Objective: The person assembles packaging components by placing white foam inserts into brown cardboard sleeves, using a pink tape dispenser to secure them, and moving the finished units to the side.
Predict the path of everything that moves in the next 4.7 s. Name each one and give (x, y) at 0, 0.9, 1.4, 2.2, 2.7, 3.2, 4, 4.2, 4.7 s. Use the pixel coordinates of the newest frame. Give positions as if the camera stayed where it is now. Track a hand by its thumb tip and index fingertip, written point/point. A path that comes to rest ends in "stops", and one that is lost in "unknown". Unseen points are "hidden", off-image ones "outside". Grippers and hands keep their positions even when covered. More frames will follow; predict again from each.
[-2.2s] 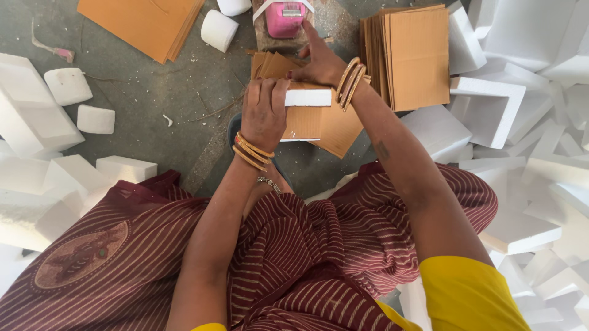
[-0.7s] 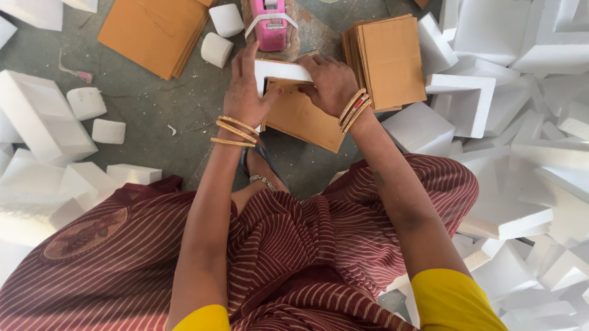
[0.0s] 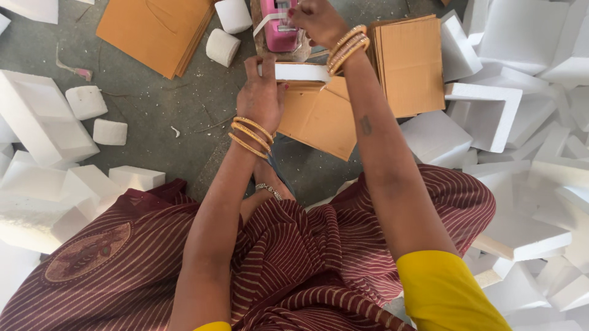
foam corner with cardboard lining: (294, 75) (296, 63) (296, 72) (295, 83) (292, 84) (296, 110) (286, 83) (294, 65) (294, 65)
left hand: (284, 86)/(271, 54) (280, 65)/(265, 37) (279, 81)/(271, 55) (283, 94)/(273, 67) (284, 94)/(276, 69) (282, 116)/(277, 95) (273, 90)/(262, 64) (277, 68)/(267, 40) (278, 71)/(270, 42)
right hand: (290, 12)/(298, 27) (292, 76)/(301, 81) (290, 86)/(317, 64) (286, 39)/(288, 8) (285, 52)/(286, 15) (291, 78)/(295, 34) (329, 58)/(337, 30) (298, 82)/(334, 25) (288, 84)/(329, 39)

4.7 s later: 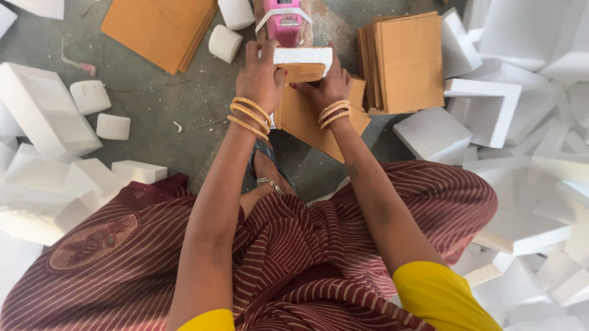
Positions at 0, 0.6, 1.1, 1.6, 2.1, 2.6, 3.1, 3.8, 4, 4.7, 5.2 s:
foam corner with cardboard lining: (297, 68) (280, 86) (280, 108) (283, 109) (280, 112) (343, 158) hidden hidden hidden hidden hidden
white L-shaped foam insert: (484, 106) (484, 106) (484, 106) (484, 106) (484, 106) (484, 106) (484, 106) (496, 90) (508, 91) (324, 101) (325, 129)
left hand: (282, 73)/(274, 46) (254, 84)/(245, 65) (288, 108)/(258, 82) (265, 101)/(246, 80) (277, 108)/(251, 91) (277, 129)/(267, 106) (278, 125)/(268, 106) (269, 113)/(260, 102) (268, 108)/(259, 97) (259, 107)/(243, 87) (269, 111)/(254, 90)
right hand: (291, 87)/(331, 44) (311, 110)/(308, 92) (313, 134)/(321, 104) (318, 129)/(320, 114) (312, 142)/(323, 107) (368, 148)/(370, 115) outside (486, 107)/(536, 86) (526, 101)/(554, 95) (354, 109)/(354, 99) (346, 115)/(350, 105)

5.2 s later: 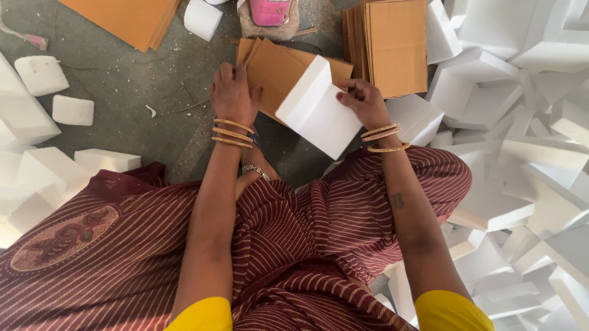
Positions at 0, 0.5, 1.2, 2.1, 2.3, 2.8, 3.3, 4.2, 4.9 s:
white L-shaped foam insert: (318, 109) (318, 112) (299, 103) (280, 80) (273, 90) (289, 89) (288, 87) (267, 105) (294, 61)
long brown cardboard sheet: (274, 78) (271, 82) (285, 62) (298, 58) (289, 84) (295, 58) (292, 54) hidden hidden
brown cardboard liner sheet: (398, 48) (398, 48) (398, 48) (398, 48) (398, 48) (398, 48) (397, 27) (306, 88) (299, 100)
left hand: (259, 91)/(244, 67) (255, 83)/(245, 74) (298, 111)/(286, 84) (268, 87)/(244, 78) (282, 81)/(275, 55) (295, 73)/(292, 45) (298, 73)/(292, 28) (301, 56)/(298, 48) (300, 82)/(287, 53)
right hand: (338, 95)/(341, 85) (335, 96)/(340, 82) (330, 100)/(341, 70) (316, 107)/(329, 90) (298, 114)/(310, 112) (365, 56)/(421, 15) (369, 50)/(419, 16) (313, 98)/(330, 70) (303, 89)/(316, 69)

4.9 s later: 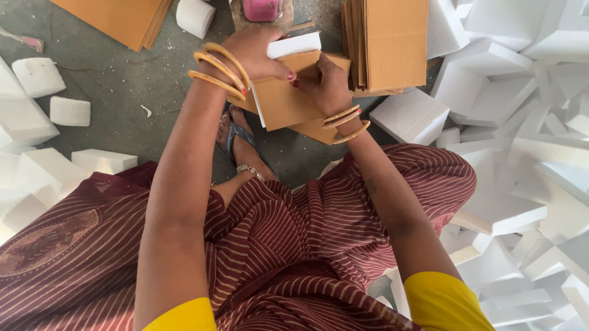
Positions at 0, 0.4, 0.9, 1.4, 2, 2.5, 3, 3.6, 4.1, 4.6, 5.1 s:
white L-shaped foam insert: (287, 53) (296, 49) (290, 50) (278, 52) (279, 51) (275, 56) (273, 52) (278, 53) stops
brown cardboard liner sheet: (290, 94) (288, 84) (294, 78) (291, 73) (288, 83) (292, 94) (293, 94) (276, 81) (265, 75) (272, 72) (283, 86)
left hand: (289, 75)/(276, 46) (279, 69)/(275, 35) (279, 65)/(275, 35) (266, 71)/(257, 49) (265, 74)/(253, 47) (266, 76)/(256, 54) (260, 70)/(246, 42) (266, 71)/(253, 40) (266, 70)/(254, 39) (268, 70)/(256, 35) (266, 66)/(259, 37)
right hand: (295, 83)/(308, 62) (287, 77)/(318, 50) (287, 71)/(292, 45) (284, 72)/(291, 45) (295, 67)/(295, 44) (293, 71)/(298, 50) (290, 72)/(295, 51) (285, 72)/(290, 52) outside (319, 14)/(284, 5) (276, 63)/(279, 18)

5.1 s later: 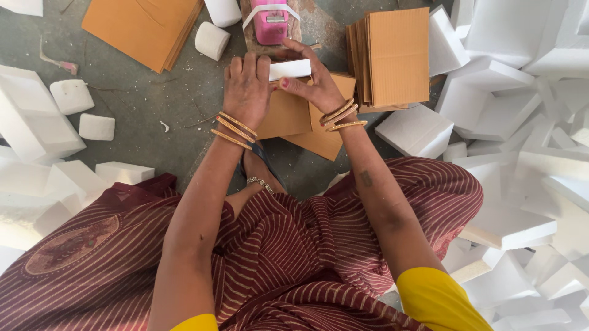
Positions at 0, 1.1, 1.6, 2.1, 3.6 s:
white L-shaped foam insert: (287, 71) (287, 72) (290, 60) (292, 58) (288, 76)
left hand: (272, 85)/(266, 59) (273, 86)/(264, 66) (266, 72)/(264, 54) (274, 79)/(265, 55) (280, 95)/(268, 68)
right hand: (282, 83)/(285, 42) outside/(290, 11) (287, 98)/(290, 97) (285, 79)/(303, 80) (272, 36)/(279, 8)

